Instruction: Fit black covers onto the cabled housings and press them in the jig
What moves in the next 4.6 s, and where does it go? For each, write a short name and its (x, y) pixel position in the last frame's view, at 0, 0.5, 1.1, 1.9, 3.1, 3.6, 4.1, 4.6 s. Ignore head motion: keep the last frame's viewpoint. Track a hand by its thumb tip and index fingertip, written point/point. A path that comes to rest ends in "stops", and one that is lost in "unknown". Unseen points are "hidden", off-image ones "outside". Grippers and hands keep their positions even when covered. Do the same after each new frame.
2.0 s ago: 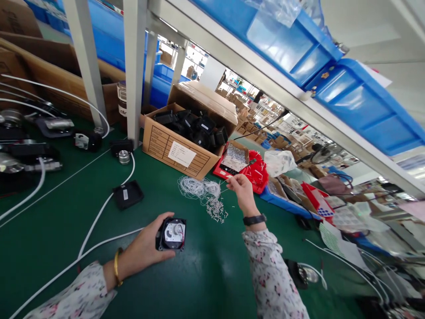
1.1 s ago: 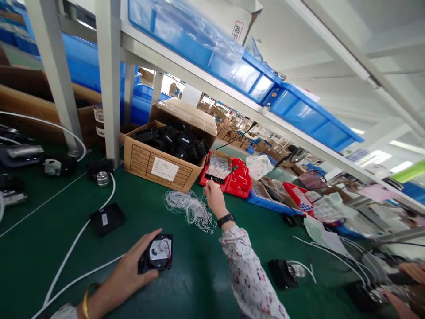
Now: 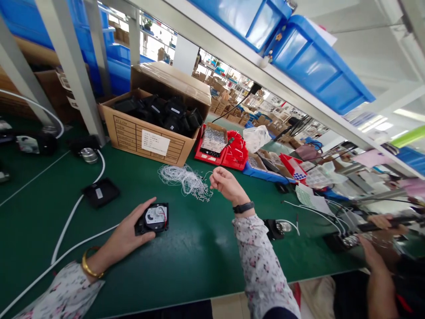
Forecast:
black housing with metal fitting and white cable: (153, 218) (153, 218) (158, 216) (173, 218) stops
thin white gasket ring: (209, 182) (219, 190) (214, 234) (203, 208) (175, 213) (173, 214) (173, 214) (175, 218)
left hand: (153, 228)/(153, 199) (153, 228)/(153, 199) (163, 228)/(159, 199) (175, 236)/(174, 200) (172, 239)/(168, 199) (172, 237)/(165, 201) (170, 239)/(167, 204) (170, 237)/(172, 206)
right hand: (212, 174)/(211, 178) (220, 193)/(223, 196) (237, 226)/(234, 224) (208, 212)/(211, 217) (182, 203)/(182, 206) (172, 202)/(171, 208) (174, 204)/(173, 206) (180, 207)/(176, 209)

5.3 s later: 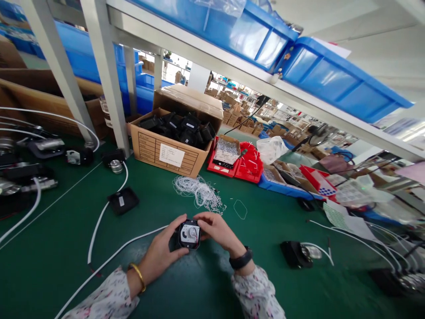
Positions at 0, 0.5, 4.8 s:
black housing with metal fitting and white cable: (189, 234) (189, 233) (183, 242)
black square cover: (124, 200) (124, 200) (191, 231)
left hand: (184, 249)/(186, 218) (183, 248)/(186, 219) (187, 270)/(190, 224)
right hand: (197, 222)/(193, 220) (198, 218)/(195, 225) (188, 239)/(187, 228)

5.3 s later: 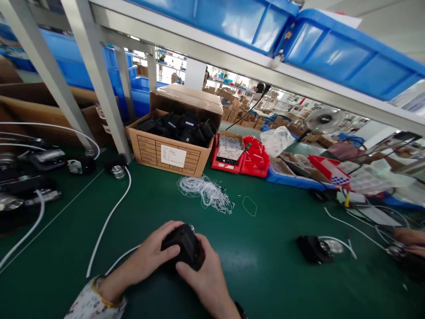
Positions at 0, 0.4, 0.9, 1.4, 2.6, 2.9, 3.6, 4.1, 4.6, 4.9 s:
black housing with metal fitting and white cable: (186, 251) (185, 248) (184, 252) (209, 256) (222, 242) stops
black square cover: (182, 242) (181, 246) (180, 258) (208, 268) (221, 253) stops
left hand: (180, 246)/(185, 225) (178, 244)/(183, 225) (176, 255)/(178, 232) (205, 276)/(203, 234) (228, 226)/(231, 221) (228, 226)/(233, 224) (203, 221)/(201, 223) (205, 229)/(210, 228) (227, 312)/(232, 299) (224, 303)/(226, 304)
right hand: (180, 266)/(188, 238) (179, 265)/(188, 240) (182, 272)/(189, 241) (229, 260)/(222, 245) (234, 220)/(232, 228) (230, 223)/(227, 224) (234, 227)/(235, 227) (226, 229)/(225, 229) (230, 213)/(231, 213) (227, 212)/(227, 214)

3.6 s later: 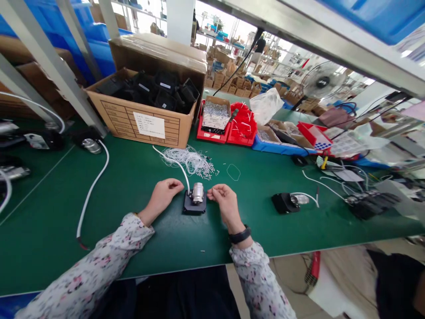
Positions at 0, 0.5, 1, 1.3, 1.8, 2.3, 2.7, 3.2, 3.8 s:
left hand: (183, 186)/(182, 188) (185, 192)/(190, 191) (204, 250)/(208, 241) (203, 245)/(205, 245) (173, 207)/(175, 204) (185, 212)/(185, 215) (188, 211)/(182, 214) (171, 177)/(175, 177) (173, 171)/(178, 175)
right hand: (212, 188)/(214, 189) (206, 191)/(205, 191) (212, 178)/(214, 178) (210, 178)/(210, 180) (212, 189)/(213, 186) (208, 211)/(207, 211) (209, 218)/(203, 210) (209, 227)/(207, 210) (197, 219)/(201, 193)

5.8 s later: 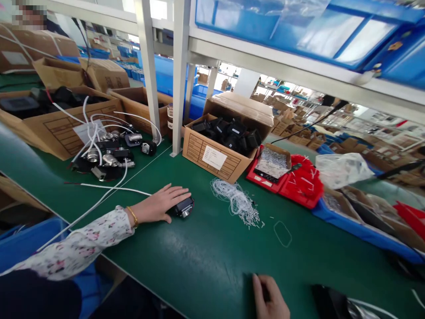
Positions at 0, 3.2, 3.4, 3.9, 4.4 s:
black housing with metal fitting and white cable: (182, 206) (210, 224) (209, 223) stops
left hand: (170, 220)/(188, 194) (205, 233)/(201, 210) (204, 232)/(201, 209) (204, 229)/(199, 200) (207, 237)/(205, 206)

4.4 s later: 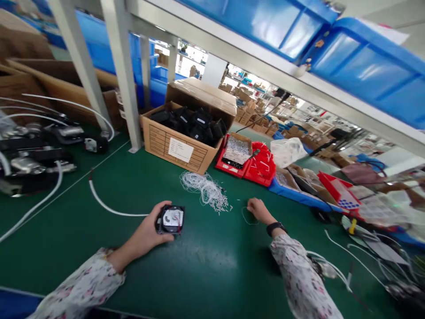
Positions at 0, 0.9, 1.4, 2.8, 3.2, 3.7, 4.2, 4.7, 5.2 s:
thin white gasket ring: (250, 214) (212, 218) (178, 222) (174, 217) (176, 219) stops
left hand: (173, 236)/(170, 204) (177, 236)/(175, 202) (176, 238)/(174, 202) (172, 237)/(167, 210) (172, 236)/(171, 206) (171, 236)/(172, 207) (172, 206)/(176, 208) (170, 213)/(176, 201) (166, 227)/(175, 200)
right hand: (249, 208)/(250, 209) (172, 223)/(170, 226) (184, 211)/(184, 213) (173, 202)/(176, 208) (170, 203)/(181, 205) (185, 208)/(180, 210) (187, 216)/(184, 213) (185, 222)/(189, 207) (181, 232)/(189, 208)

